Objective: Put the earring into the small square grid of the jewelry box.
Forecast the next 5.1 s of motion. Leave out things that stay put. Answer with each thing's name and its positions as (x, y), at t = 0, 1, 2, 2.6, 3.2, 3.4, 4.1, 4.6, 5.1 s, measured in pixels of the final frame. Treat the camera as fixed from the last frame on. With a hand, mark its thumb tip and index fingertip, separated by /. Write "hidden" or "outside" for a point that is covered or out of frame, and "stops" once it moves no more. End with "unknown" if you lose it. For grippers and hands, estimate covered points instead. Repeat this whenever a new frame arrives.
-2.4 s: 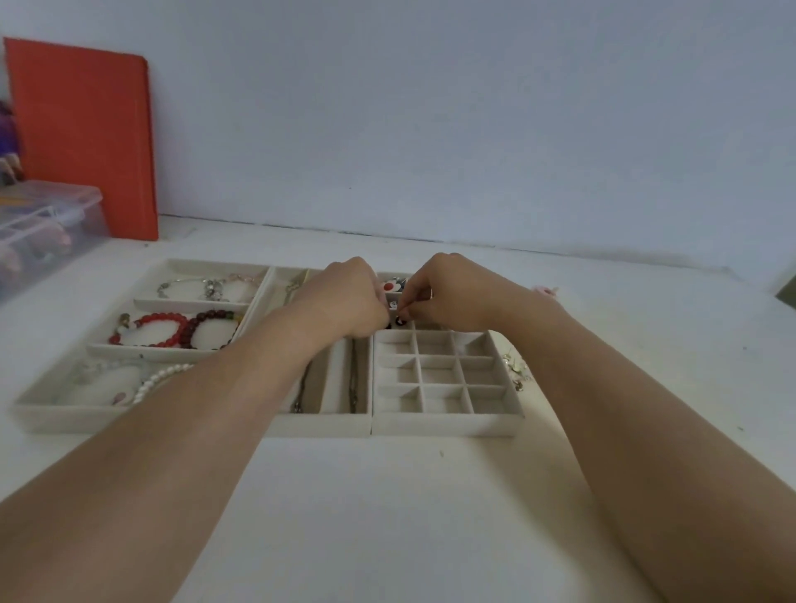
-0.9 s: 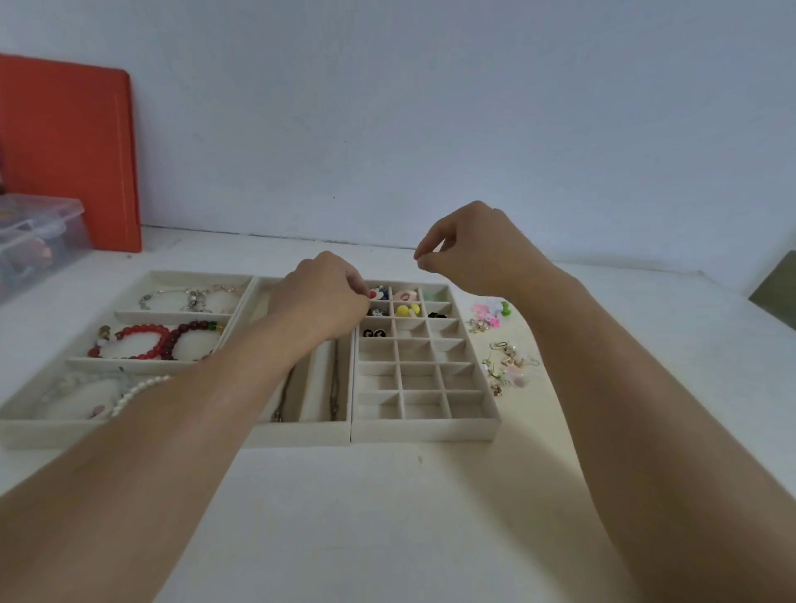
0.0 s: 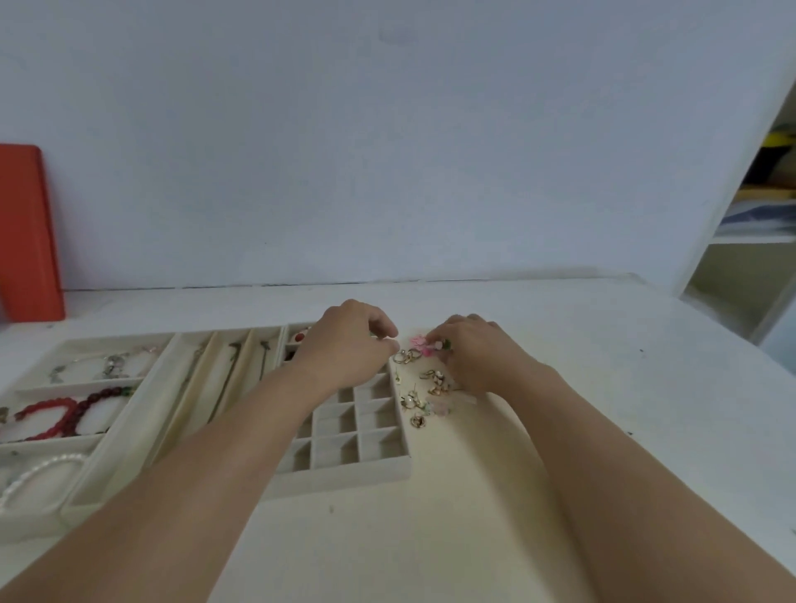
bright pink flower earring: (420, 343) (420, 343) (443, 355) (430, 323) (413, 321) (413, 322) (405, 339) (389, 337) (390, 333)
left hand: (396, 340)/(398, 332) (394, 338)/(391, 330) (395, 337)/(393, 329) (410, 332)/(404, 327) (405, 317)/(409, 322) (408, 323)/(415, 326) (402, 323)/(398, 321) (396, 313)/(384, 307) (399, 313)/(387, 306)
right hand: (443, 347)/(425, 336) (427, 348)/(429, 337) (448, 345)/(439, 351) (436, 306)/(428, 296) (422, 312)/(414, 302) (416, 318)/(415, 305) (407, 340)/(401, 332) (407, 360)/(401, 341) (395, 354)/(391, 347)

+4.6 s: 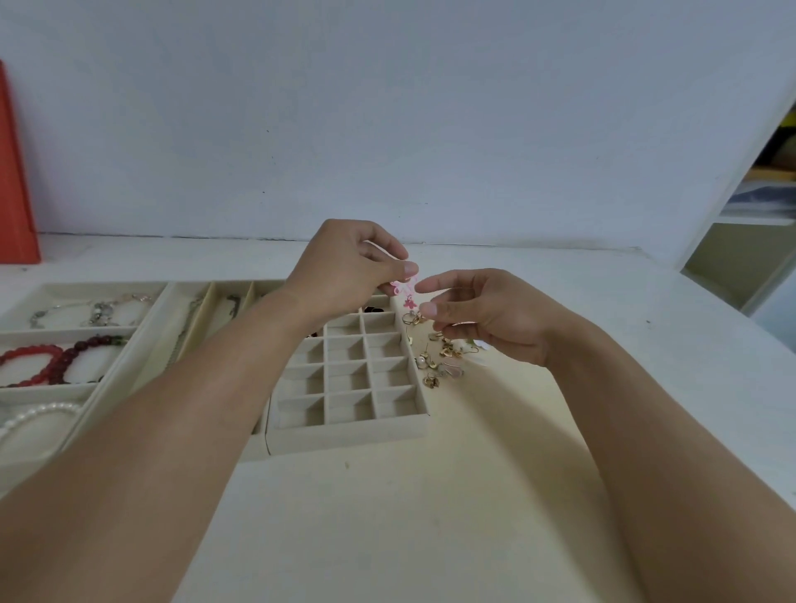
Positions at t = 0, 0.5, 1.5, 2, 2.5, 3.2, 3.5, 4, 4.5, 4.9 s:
bright pink flower earring: (405, 293) (408, 290) (378, 301) (342, 327) stops
bright pink flower earring: (454, 322) (454, 322) (454, 322) (454, 322) (454, 322) (454, 322) (454, 322) (454, 322) (447, 325) (427, 282)
left hand: (416, 268)/(401, 262) (419, 268)/(405, 261) (353, 273)/(352, 276) (309, 293)/(313, 291) (327, 290)/(320, 292) (325, 294)/(326, 295) (336, 300)/(338, 299) (346, 299)/(347, 302) (352, 305)/(355, 307) (369, 285)/(367, 288)
right hand: (428, 318)/(418, 299) (413, 311)/(408, 304) (391, 295)/(390, 304) (343, 315)/(351, 326) (335, 326)/(344, 326) (375, 274)/(378, 276) (450, 293)/(447, 294) (448, 317)/(457, 325) (441, 325)/(455, 334) (428, 276)/(426, 287)

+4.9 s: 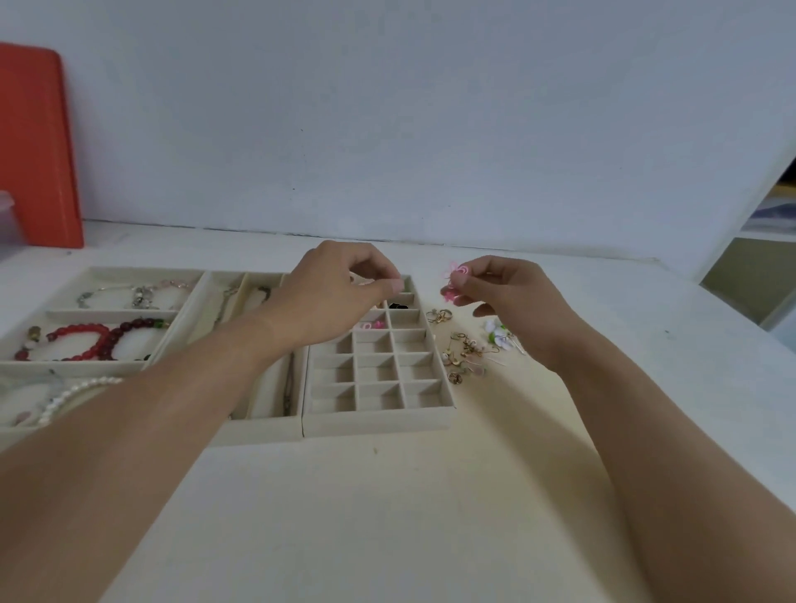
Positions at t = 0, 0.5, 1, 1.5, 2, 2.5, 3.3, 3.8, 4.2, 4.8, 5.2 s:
bright pink flower earring: (455, 281) (416, 305) (411, 293) (424, 286) (406, 297) (402, 292) (376, 285) (365, 316) (365, 321) stops
left hand: (400, 281)/(398, 285) (412, 283)/(408, 294) (408, 277)/(406, 283) (414, 276)/(412, 285) (398, 292)/(396, 286) (410, 295)/(398, 278) (382, 284)/(376, 278) (350, 288)/(353, 291) (355, 304)/(362, 305) (365, 315)/(377, 321) (363, 317)/(373, 322)
right hand: (456, 276)/(453, 286) (412, 303)/(418, 305) (407, 310)/(402, 309) (417, 303)/(424, 300) (413, 307)/(413, 287) (413, 305)/(406, 290) (383, 283)/(384, 280) (386, 307)/(366, 307) (375, 314)/(364, 304) (380, 312)/(367, 305) (372, 319)/(369, 305)

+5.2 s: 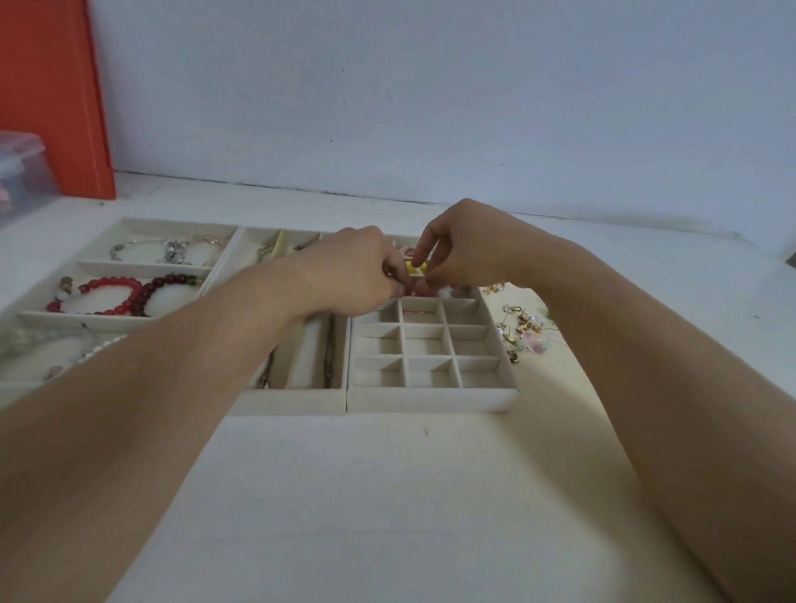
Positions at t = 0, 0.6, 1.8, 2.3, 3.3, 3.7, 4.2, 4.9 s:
pale pink earring with cream bead: hidden hidden (585, 308) (585, 308) (556, 289) (566, 268) (532, 243) (421, 216)
pale pink earring with cream bead: hidden hidden hidden (570, 251) (570, 251) (570, 251) (570, 251) (541, 241)
thin gold dangling hook earring: hidden hidden hidden (597, 323) (605, 303) (633, 315) stops
left hand: (409, 282)/(419, 288) (414, 304)/(399, 286) (402, 237)/(413, 231) (507, 284)/(512, 279) (566, 283)/(570, 274) (570, 261)/(575, 266) (550, 225)/(533, 237) (415, 194)/(440, 211)
right hand: (419, 286)/(416, 270) (413, 290)/(417, 283) (452, 195)/(453, 202) (580, 267)/(569, 270) (573, 297)/(570, 258) (573, 282)/(581, 246) (612, 245)/(608, 233) (561, 262)/(552, 268)

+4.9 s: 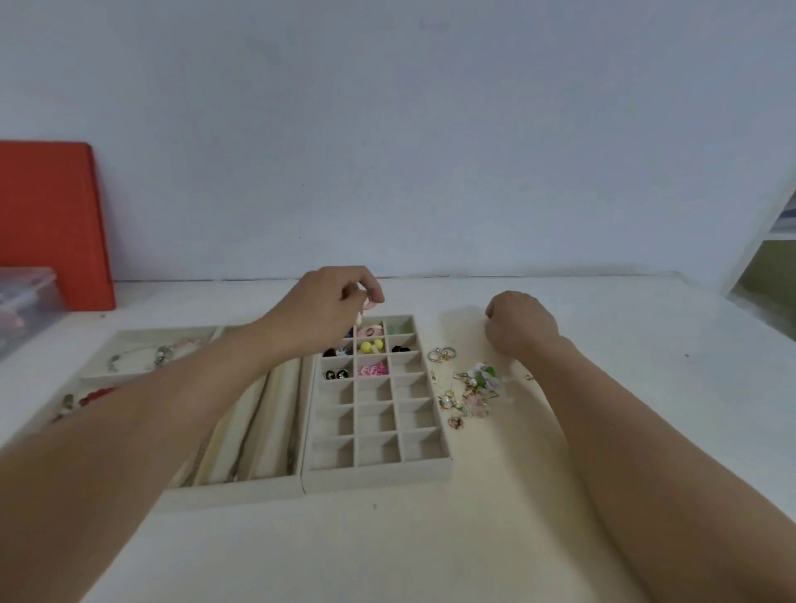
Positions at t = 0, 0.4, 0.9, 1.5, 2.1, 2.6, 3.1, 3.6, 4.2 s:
pale pink earring with cream bead: (366, 307) (384, 327) (388, 327) (386, 322) (388, 321) (375, 327) (371, 327) (373, 327) (379, 323)
pale pink earring with cream bead: (474, 314) (461, 310) (397, 328) (387, 346) (405, 329) (399, 364) (397, 367) (398, 367) (406, 369)
left hand: (357, 291)/(379, 303) (375, 312)/(396, 318) (395, 319)/(384, 328) (393, 311)/(389, 317) (395, 312)/(387, 323) (381, 317)/(381, 322) (380, 318)/(381, 319) (382, 318)/(381, 320) (385, 314)/(383, 298)
right hand: (506, 323)/(500, 329) (458, 295)/(447, 298) (391, 325)/(398, 313) (381, 353)/(396, 315) (402, 323)/(402, 322) (410, 348)/(403, 360) (396, 362)/(397, 356) (404, 356)/(405, 355) (426, 324)/(420, 330)

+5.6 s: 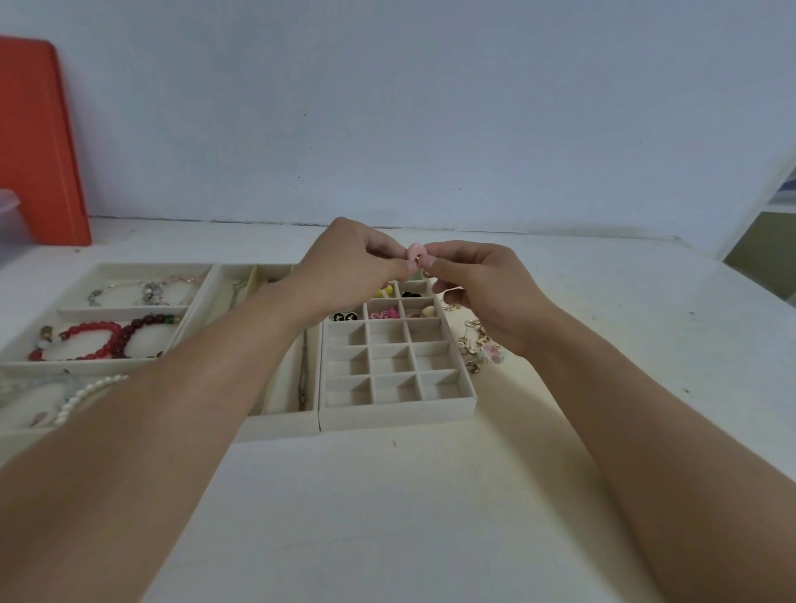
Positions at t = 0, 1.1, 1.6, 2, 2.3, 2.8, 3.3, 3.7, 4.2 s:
pale pink earring with cream bead: (415, 259) (407, 306) (407, 308) (406, 309) (408, 310) (413, 310) stops
left hand: (422, 256)/(418, 265) (397, 296)/(412, 304) (401, 300)/(419, 305) (407, 305)/(419, 309) (404, 301)/(419, 306) (411, 305)/(420, 305) (389, 286)/(403, 283) (384, 283)/(398, 282) (347, 288)/(350, 281)
right hand: (421, 258)/(417, 260) (412, 308)/(421, 297) (409, 308)/(427, 301) (411, 303)/(431, 311) (433, 283)/(432, 290) (423, 302)/(421, 307) (422, 304)/(425, 308) (425, 293)/(423, 295) (440, 303)/(420, 303)

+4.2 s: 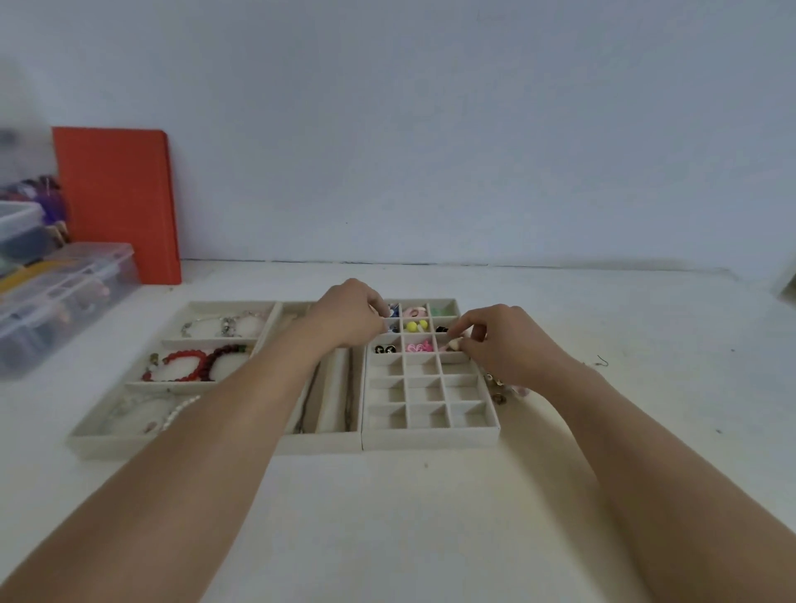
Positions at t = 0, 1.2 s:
left hand: (386, 324)/(390, 317) (489, 339)/(492, 332)
right hand: (469, 338)/(451, 338) (521, 361)/(525, 352)

